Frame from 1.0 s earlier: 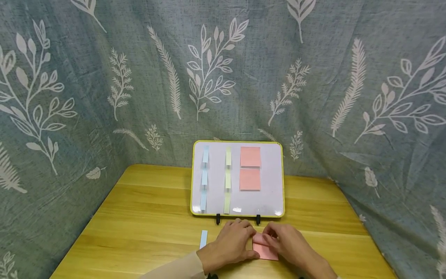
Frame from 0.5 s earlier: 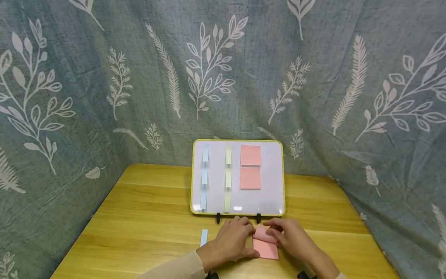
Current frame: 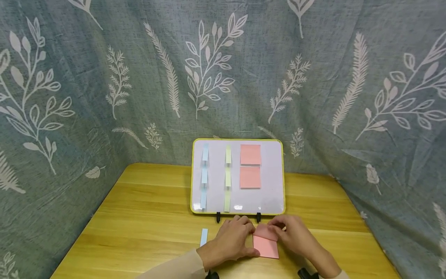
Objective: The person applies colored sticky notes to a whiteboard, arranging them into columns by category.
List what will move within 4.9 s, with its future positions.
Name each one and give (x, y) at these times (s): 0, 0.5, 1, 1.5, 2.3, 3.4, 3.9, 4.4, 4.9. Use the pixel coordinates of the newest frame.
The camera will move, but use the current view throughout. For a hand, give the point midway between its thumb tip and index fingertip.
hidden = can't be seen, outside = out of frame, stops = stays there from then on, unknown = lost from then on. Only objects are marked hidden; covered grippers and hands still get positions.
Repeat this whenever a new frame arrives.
pink square sticky note: (265, 232) (266, 226) (267, 224) (274, 216) (263, 198) (251, 196) (250, 197) stops
left hand: (261, 240) (261, 240) (261, 238) (262, 238) (262, 237) (242, 187) stops
right hand: (271, 225) (273, 218) (276, 215) (282, 207) (272, 201) (258, 200) (258, 201) stops

